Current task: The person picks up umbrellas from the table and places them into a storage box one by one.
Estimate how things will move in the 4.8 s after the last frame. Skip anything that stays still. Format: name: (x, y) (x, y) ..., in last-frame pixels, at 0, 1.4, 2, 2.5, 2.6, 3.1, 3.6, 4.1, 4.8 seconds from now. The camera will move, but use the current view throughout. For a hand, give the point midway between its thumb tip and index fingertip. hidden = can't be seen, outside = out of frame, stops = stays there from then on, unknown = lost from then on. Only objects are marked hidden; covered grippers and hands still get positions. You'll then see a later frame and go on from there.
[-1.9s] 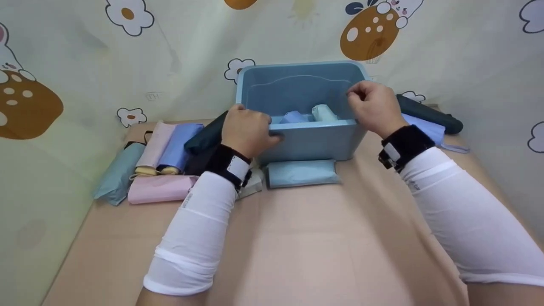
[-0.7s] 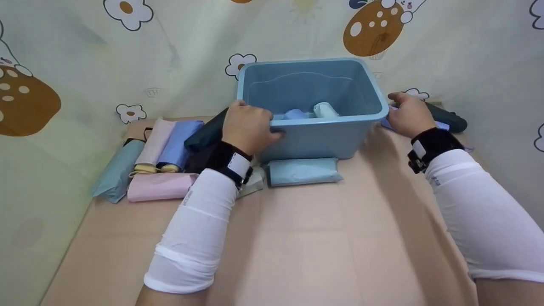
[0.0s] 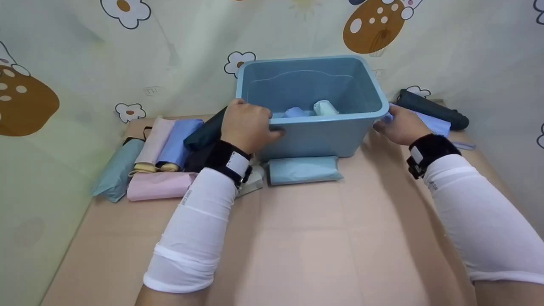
periwinkle blue folded umbrella: (422, 122) (422, 122) (422, 122) (422, 122) (422, 122) (413, 122) (407, 125) (409, 119) hidden
right hand: (372, 117) (370, 130) (369, 134) unknown

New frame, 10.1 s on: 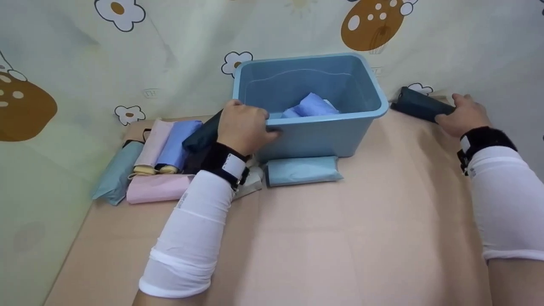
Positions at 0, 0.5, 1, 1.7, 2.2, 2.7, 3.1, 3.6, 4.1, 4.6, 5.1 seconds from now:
dark green folded umbrella: (428, 106) (428, 106) (426, 106) (421, 115) (414, 124) (411, 95) (396, 65) (370, 40) (300, 55) (276, 72) (278, 89)
right hand: (446, 104) (438, 112) (439, 117) (441, 136) (436, 141) (419, 121) (402, 94) (373, 72) (313, 82) (294, 92) (295, 99)

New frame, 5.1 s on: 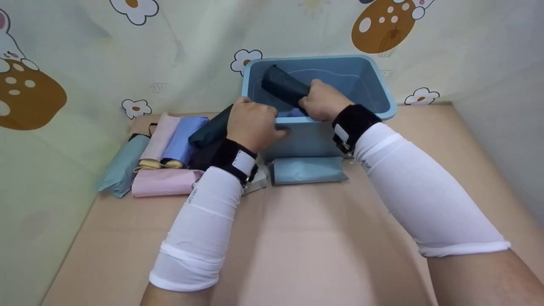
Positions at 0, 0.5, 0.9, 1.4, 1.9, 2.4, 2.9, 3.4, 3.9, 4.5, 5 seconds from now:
dark green folded umbrella: (289, 88) (289, 106) (290, 110) (289, 111) (285, 113) (283, 114) (276, 111) stops
right hand: (304, 99) (300, 102) (299, 103) (298, 109) (291, 116) (289, 115) (290, 114) (290, 112) (290, 110) (289, 110) (297, 110)

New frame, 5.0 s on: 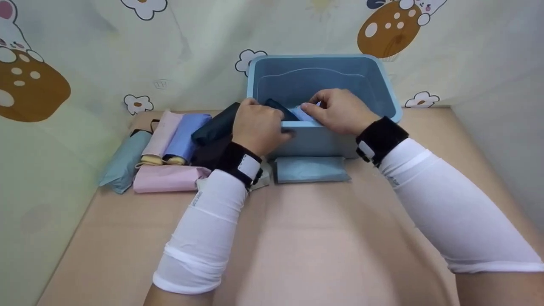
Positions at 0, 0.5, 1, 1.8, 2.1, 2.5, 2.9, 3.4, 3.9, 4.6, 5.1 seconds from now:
light teal folded umbrella: (312, 169) (312, 169) (312, 169) (312, 169) (314, 171) (315, 174) (309, 185) (288, 111) (297, 82) (302, 95) (305, 112)
left hand: (281, 134) (280, 134) (279, 133) (299, 151) (298, 177) (294, 180) (286, 187) (264, 137) (276, 97) (281, 95) (281, 105)
right hand: (303, 112) (330, 124) (338, 128) (338, 125) (338, 125) (338, 125) (338, 124) (345, 130) (354, 130) stops

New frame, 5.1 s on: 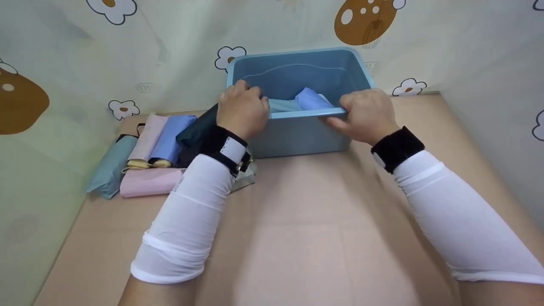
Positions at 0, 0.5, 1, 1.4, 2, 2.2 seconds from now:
white folded umbrella: (241, 178) (241, 178) (220, 183) (221, 183) (220, 158) hidden
left hand: (260, 100) (222, 117) (217, 184) (216, 186) (219, 161) unknown
right hand: (335, 120) (336, 120) (336, 120) (337, 119) (363, 96) unknown

